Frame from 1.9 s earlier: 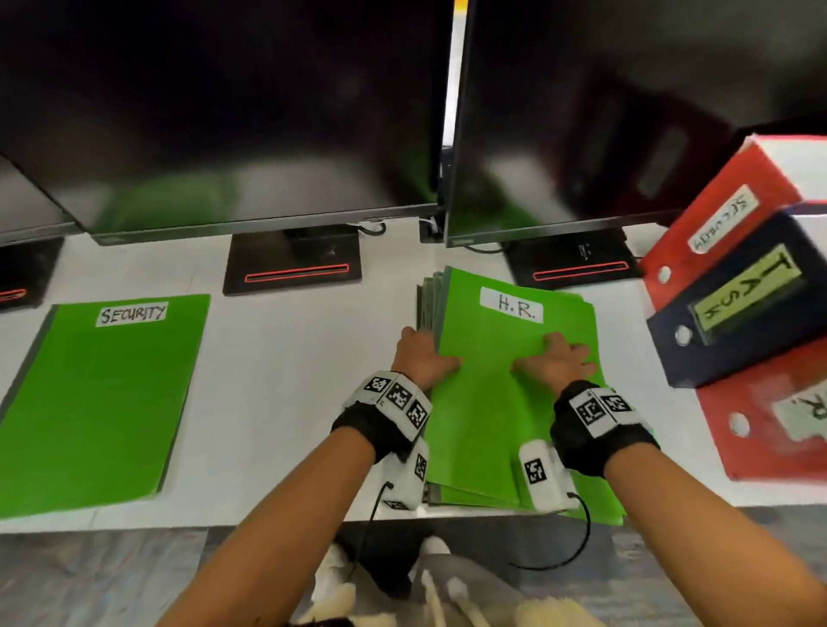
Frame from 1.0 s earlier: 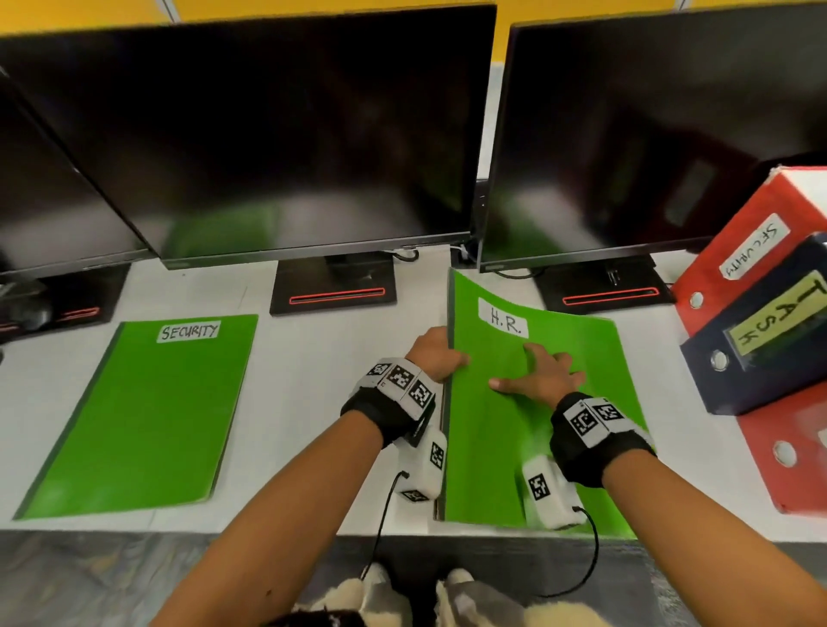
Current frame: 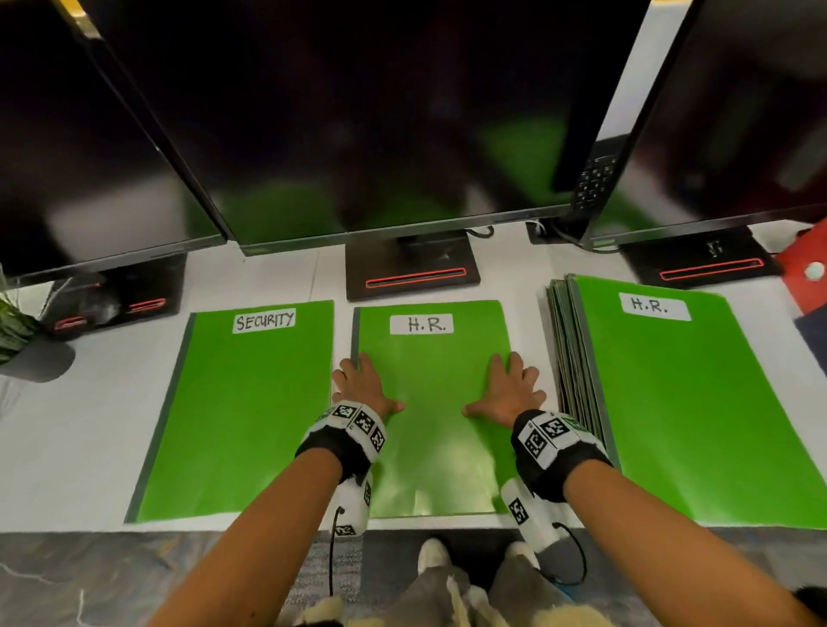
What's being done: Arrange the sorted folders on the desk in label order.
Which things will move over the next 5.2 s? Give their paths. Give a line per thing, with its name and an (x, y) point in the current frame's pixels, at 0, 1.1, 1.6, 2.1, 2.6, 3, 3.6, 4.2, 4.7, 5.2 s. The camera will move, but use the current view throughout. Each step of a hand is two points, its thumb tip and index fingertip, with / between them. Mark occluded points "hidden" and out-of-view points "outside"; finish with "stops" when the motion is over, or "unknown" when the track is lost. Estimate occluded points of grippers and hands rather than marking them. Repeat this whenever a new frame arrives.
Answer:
green folder labeled H.R.: (433, 401) (415, 402) (415, 402) (415, 402) hidden hidden hidden hidden hidden hidden
green folder labeled H.R.: (685, 394) (690, 396) (654, 392) (487, 389) (443, 407) (450, 406) stops
green folder labeled TASK: hidden hidden (712, 398) (712, 398) (712, 398) (712, 398) (689, 404) (725, 458) (724, 494) (704, 486)
green folders labeled SECURITY: hidden hidden hidden hidden hidden hidden hidden (767, 312) (767, 312) (750, 315)
left hand: (403, 402)/(359, 355) (642, 396)/(583, 342) (592, 363)/(527, 347) (448, 372)/(379, 341) (410, 395)/(349, 373) (500, 336)/(456, 316) (629, 337)/(591, 321) (620, 373)/(622, 369) (601, 305)/(585, 289) (616, 326)/(614, 316)
right hand: (462, 409)/(496, 353) (716, 384)/(771, 381) (719, 364)/(753, 352) (535, 363)/(550, 327) (486, 404)/(504, 373) (551, 328)/(559, 314) (687, 394)/(720, 341) (659, 375)/(665, 314) (655, 406)/(662, 356) (643, 391)/(643, 339)

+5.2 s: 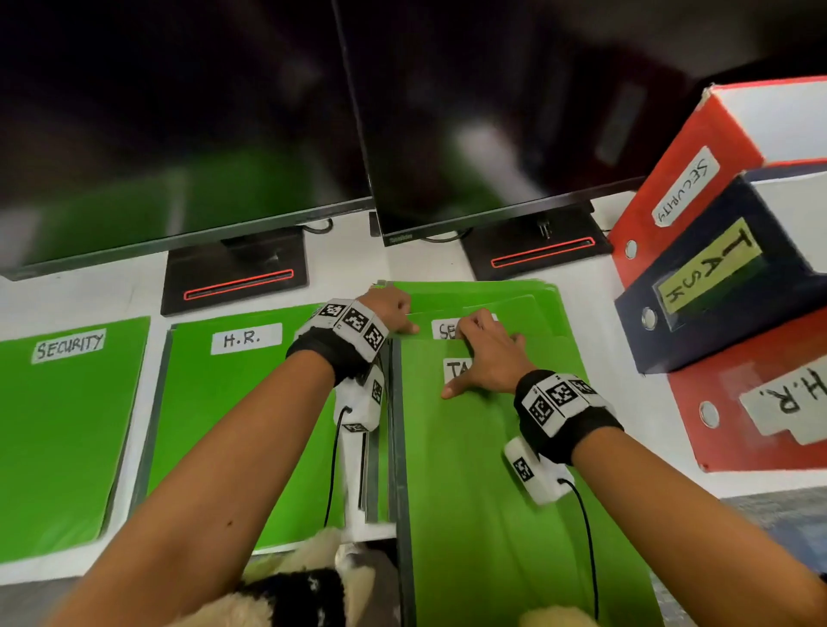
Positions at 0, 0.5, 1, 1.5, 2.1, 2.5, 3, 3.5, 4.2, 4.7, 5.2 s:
green folder labeled TASK: (510, 478) (507, 473) (518, 483) (515, 468) (493, 419) (495, 394) (495, 394) (495, 394) (495, 394) (495, 394) (491, 428)
green folders labeled SECURITY: (478, 321) (473, 319) (460, 314) (449, 309) (426, 146) (238, 114) (112, 284) (63, 424) (94, 433) (64, 433) (64, 433)
left hand: (414, 327)/(401, 319) (410, 313)/(402, 331) (409, 350)/(413, 347) (376, 251)/(378, 259) (234, 37)/(262, 56) outside outside outside (9, 429)/outside (250, 303)/(254, 293) (407, 336)/(397, 302)
right hand: (436, 393)/(453, 335) (423, 379)/(444, 338) (438, 382)/(454, 337) (433, 379)/(454, 333) (400, 328)/(425, 302) (435, 260)/(423, 259) (234, 313)/(229, 288) (84, 445)/(126, 403) (94, 441)/(105, 441) (283, 345)/(288, 342) (424, 406)/(449, 355)

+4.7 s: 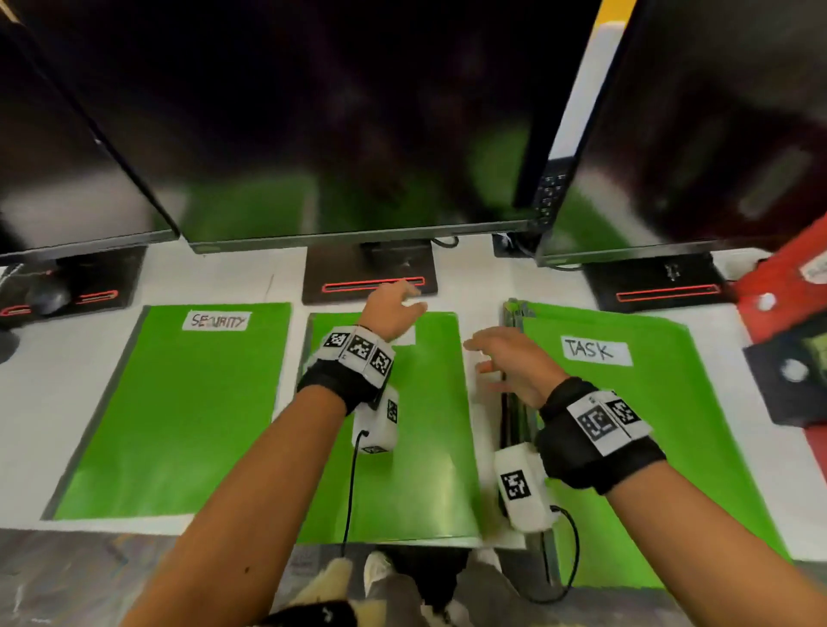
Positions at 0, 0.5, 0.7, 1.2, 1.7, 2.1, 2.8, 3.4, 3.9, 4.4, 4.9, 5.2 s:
green folder labeled TASK: (627, 440) (613, 459) (609, 464) (629, 492) (629, 500) (639, 502) (643, 488) (642, 458) stops
green folders labeled H.R.: (658, 327) (658, 327) (658, 327) (658, 327) (644, 344) (641, 353) (707, 273) (660, 161) (409, 273) (385, 414) (392, 420) (392, 420)
left hand: (423, 301)/(418, 293) (555, 354)/(540, 321) (559, 356)/(541, 316) (563, 330)/(549, 348) (555, 323)/(537, 311) (574, 346)/(544, 319) (621, 165)/(611, 167) (516, 59)/(505, 60) (334, 240)/(302, 221) (322, 379)/(298, 363) (370, 341)/(336, 316) (489, 312)/(474, 293)
right hand: (462, 344)/(465, 342) (576, 424)/(591, 379) (574, 418)/(591, 383) (589, 393)/(599, 360) (579, 414)/(584, 371) (582, 422)/(584, 374) (576, 375)/(578, 357) (616, 254)/(665, 225) (494, 292)/(492, 280) (457, 406)/(474, 397) (470, 377)/(495, 368) (585, 360)/(596, 351)

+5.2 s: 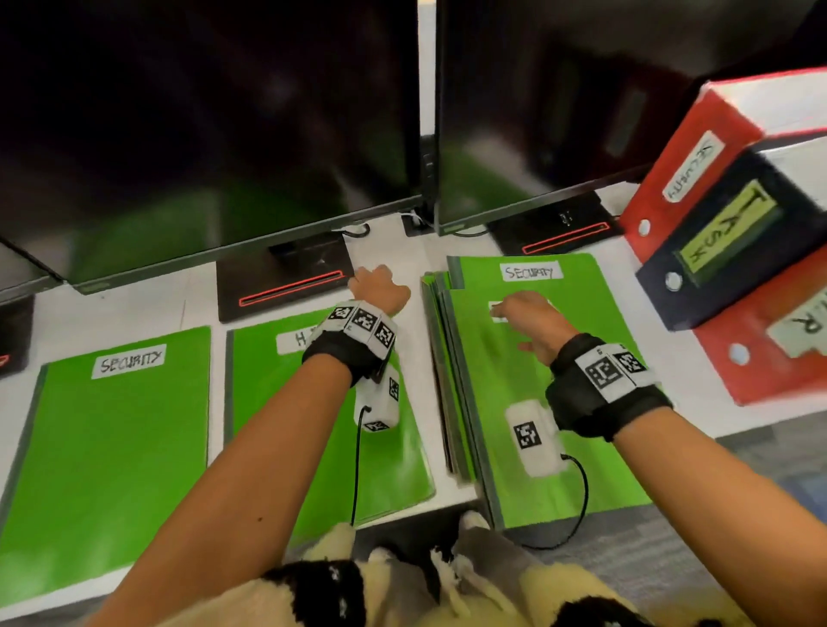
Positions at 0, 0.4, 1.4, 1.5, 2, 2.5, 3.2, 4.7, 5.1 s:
green folder labeled TASK: (543, 394) (551, 399) (536, 374) (534, 392) (548, 382) (548, 382) (548, 382) (602, 392) (595, 393)
green folder labeled SECURITY: (532, 275) (543, 273) (561, 169) (565, 146) (356, 205) (160, 404) (144, 452) (127, 455) (127, 455)
green folder labeled H.R.: hidden hidden hidden (535, 258) (535, 258) (535, 258) (535, 258) (476, 327) (490, 337)
left hand: (398, 288)/(383, 274) (469, 283)/(452, 273) (462, 95)/(482, 79) (432, 69)/(449, 48) (203, 131)/(195, 128) (71, 372)/(10, 364) (79, 422)/(9, 424) (448, 353)/(444, 354) (457, 325)/(457, 316)
right hand: (490, 311)/(503, 302) (510, 368)/(520, 327) (520, 300)/(518, 274) (509, 308)/(519, 270) (451, 213)/(465, 188) (241, 378)/(247, 334) (177, 415)/(211, 370) (502, 349)/(512, 318) (496, 315)/(519, 297)

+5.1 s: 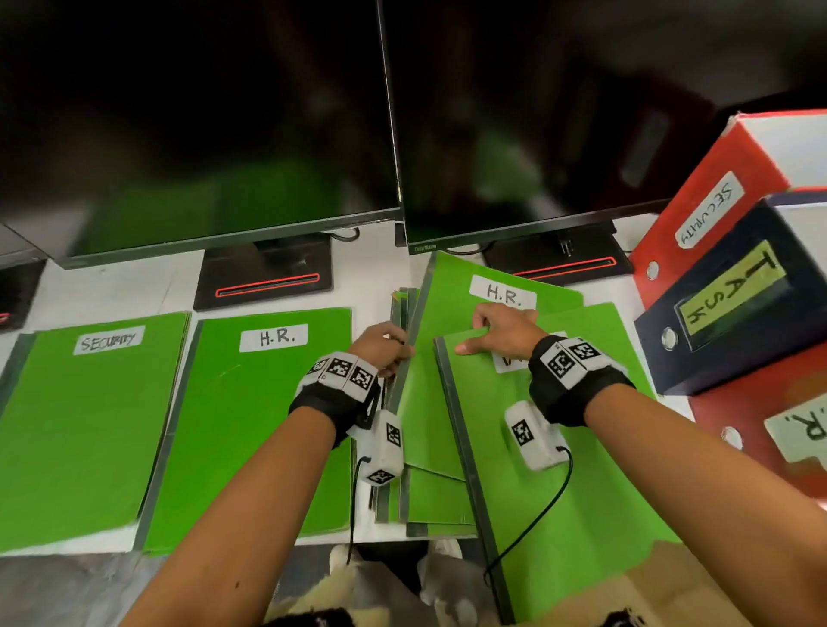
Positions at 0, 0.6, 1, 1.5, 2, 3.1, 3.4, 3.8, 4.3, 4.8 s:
green folder labeled TASK: (562, 446) (534, 424) (480, 407) (433, 398) (389, 395) (486, 451) (505, 480) (508, 488) (504, 466) (486, 465)
green folder labeled H.R.: (472, 362) (351, 367) (282, 420) (256, 425) stops
green folder labeled H.R.: hidden hidden (487, 324) (487, 324) (487, 324) (487, 324) (487, 324) (487, 324) (478, 319) (398, 222)
left hand: (411, 353)/(408, 344) (252, 364)/(256, 362) (183, 410)/(170, 412) (311, 364)/(318, 355) (262, 364)/(278, 339) (403, 385)/(402, 386) (411, 353)/(404, 366) (421, 301)/(416, 288) (417, 303)/(417, 292) (301, 126)/(299, 109)
right hand: (452, 348)/(478, 333) (409, 338)/(421, 331) (345, 343)/(360, 339) (307, 299)/(312, 304) (350, 302)/(409, 243) (463, 378)/(497, 320) (465, 389)/(482, 341) (461, 403)/(473, 352) (452, 392)/(464, 342) (443, 355)/(449, 331)

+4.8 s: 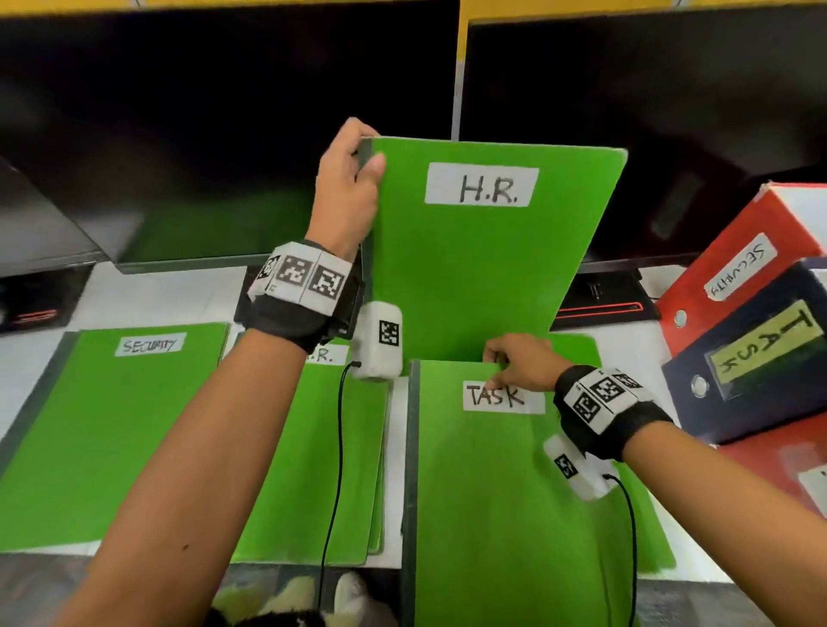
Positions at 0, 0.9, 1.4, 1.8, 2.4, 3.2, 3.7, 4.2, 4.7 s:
green folder labeled TASK: (517, 498) (504, 464) (504, 464) (504, 464) (514, 471) (571, 496) (554, 487) (540, 477) (529, 486)
green folder labeled H.R.: (478, 259) (298, 369) (288, 435) stops
green folder labeled H.R.: (579, 352) (579, 352) (579, 352) (579, 352) (579, 352) (579, 352) (516, 356) (472, 267) (360, 232)
left hand: (383, 165)/(389, 152) (252, 321)/(226, 310) (267, 395)/(225, 365) (296, 357)/(257, 327) (436, 369)/(429, 341) (471, 329)/(458, 316) (457, 342)/(455, 348) (402, 182)/(419, 178) (213, 123)/(220, 118)
right hand: (479, 384)/(484, 361) (391, 341)/(380, 326) (338, 398)/(387, 381) (356, 365)/(387, 348) (490, 411)/(492, 394) (502, 429)/(517, 371) (487, 408)/(504, 358) (477, 386)/(478, 348) (444, 254)/(454, 233)

